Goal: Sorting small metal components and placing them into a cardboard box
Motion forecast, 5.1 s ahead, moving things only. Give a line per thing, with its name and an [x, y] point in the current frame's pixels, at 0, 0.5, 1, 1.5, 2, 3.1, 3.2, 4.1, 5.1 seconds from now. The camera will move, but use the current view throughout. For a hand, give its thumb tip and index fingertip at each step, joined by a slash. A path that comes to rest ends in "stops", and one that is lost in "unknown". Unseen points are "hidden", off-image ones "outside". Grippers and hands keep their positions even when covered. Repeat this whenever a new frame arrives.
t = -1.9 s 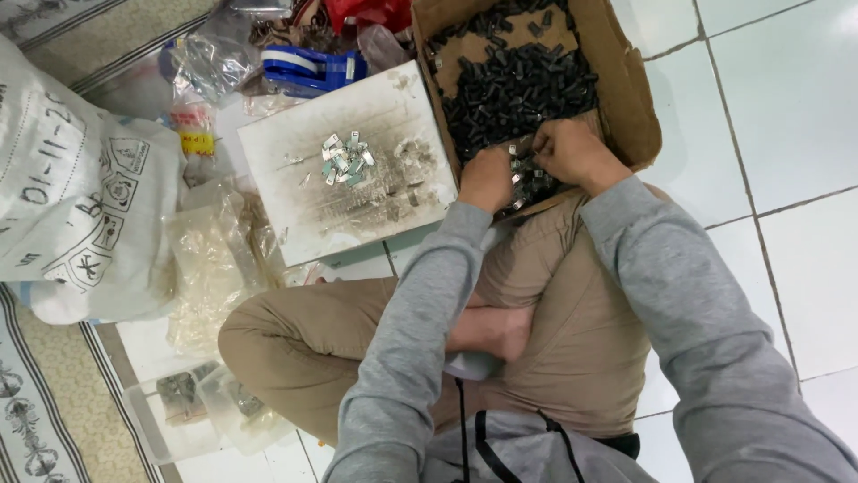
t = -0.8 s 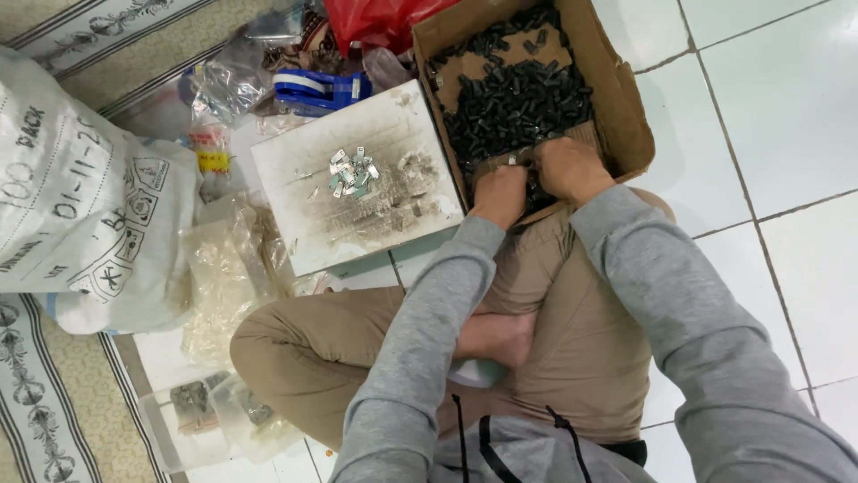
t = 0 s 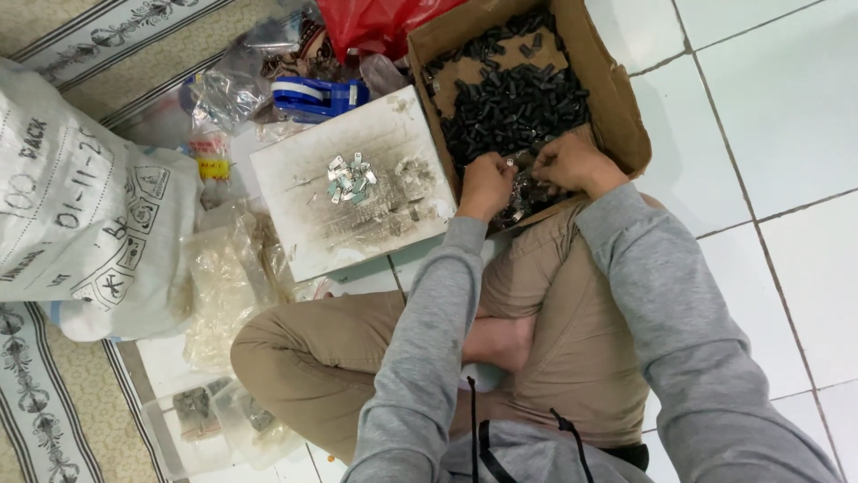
small bunch of silver metal clips: [520, 164] [518, 158] [521, 159] [510, 154] [360, 168] hidden hidden hidden hidden
left hand: [514, 171]/[510, 172] [512, 155]/[516, 156] [508, 154]/[513, 157] [508, 150]/[512, 151] [353, 180]/[348, 161] [491, 175]/[492, 172] [490, 176]/[494, 181] [500, 166]/[505, 151] [505, 171]/[511, 168]
right hand: [533, 174]/[536, 174] [525, 162]/[524, 163] [531, 161]/[533, 165] [521, 154]/[522, 155] [377, 177]/[372, 174] [567, 163]/[566, 166] [557, 166]/[557, 173] [544, 170]/[547, 169] [541, 149]/[539, 143]

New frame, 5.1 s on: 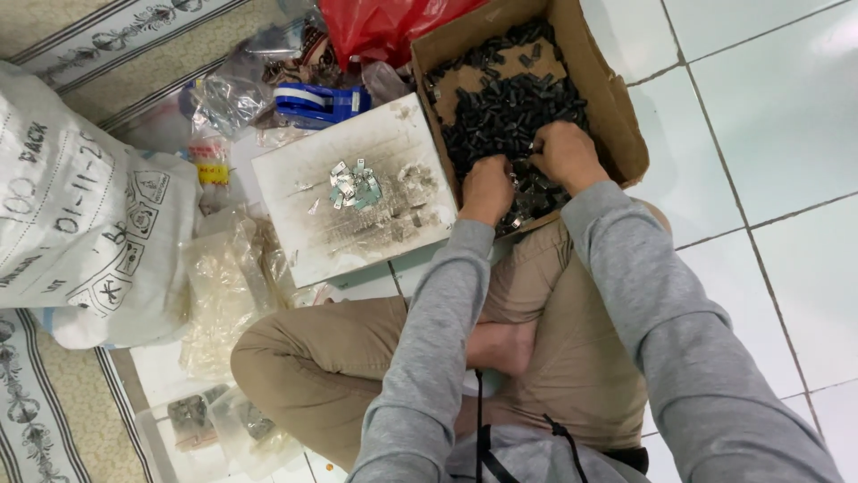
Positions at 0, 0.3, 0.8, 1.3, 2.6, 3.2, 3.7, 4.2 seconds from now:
left hand: [502, 177]/[508, 174] [508, 161]/[510, 155] [507, 166]/[512, 160] [505, 167]/[510, 161] [517, 166]/[523, 161] [504, 171]/[507, 165] stops
right hand: [537, 156]/[535, 149] [546, 155]/[547, 150] [543, 170]/[542, 160] [547, 158]/[535, 160] [523, 167]/[532, 169] [538, 173]/[537, 160] [537, 175]/[541, 167] [532, 173]/[533, 169]

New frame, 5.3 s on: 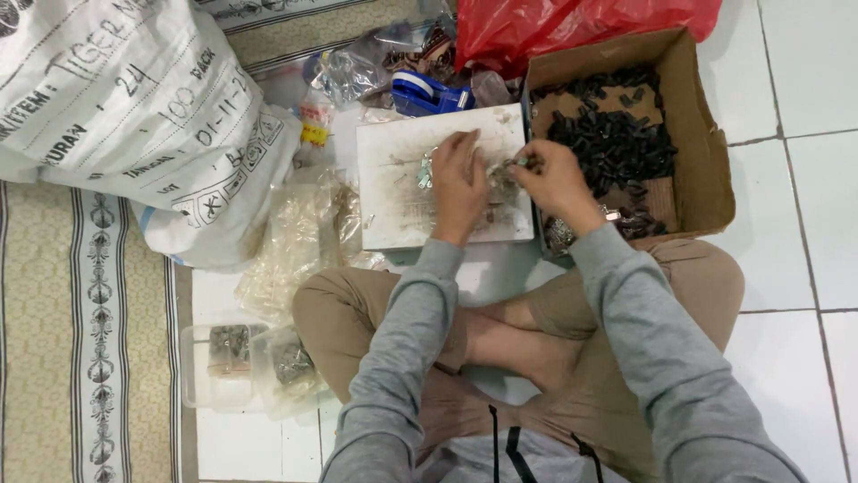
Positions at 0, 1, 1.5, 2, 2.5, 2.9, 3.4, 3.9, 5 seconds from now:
left hand: [479, 155]/[477, 132] [582, 209]/[591, 198] [592, 207]/[596, 211] [594, 216]/[596, 207] [600, 208]/[595, 203] [598, 199]/[600, 196] [601, 193]/[607, 190] [598, 177]/[604, 178] [598, 181]/[583, 189]
right hand: [511, 168]/[516, 157] [628, 220]/[630, 208] [623, 213]/[621, 210] [621, 213]/[617, 208] [619, 218]/[622, 211] [611, 202]/[607, 196] [611, 190]/[611, 186] [604, 185]/[606, 181] [612, 204]/[616, 197]

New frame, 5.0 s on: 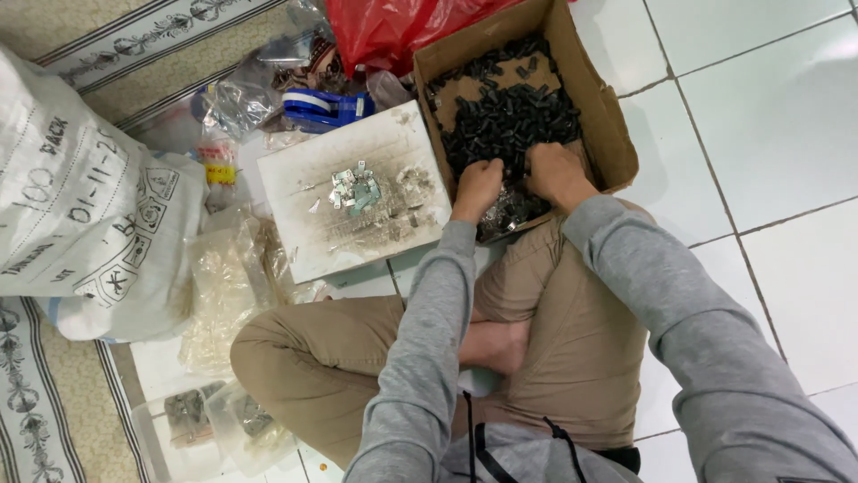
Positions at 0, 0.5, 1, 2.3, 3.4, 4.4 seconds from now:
pile of small silver metal plates: [355, 188] [355, 188] [355, 188] [355, 188] [348, 191] [342, 230]
left hand: [506, 161]/[498, 170] [504, 174]/[500, 165] [496, 177]/[500, 172] [455, 166]/[456, 166] [343, 202]/[330, 168] [353, 256]/[324, 240]
right hand: [529, 178]/[532, 170] [532, 178]/[529, 170] [532, 181]/[527, 174] [466, 169]/[465, 161] [361, 202]/[345, 165] [386, 267]/[391, 212]

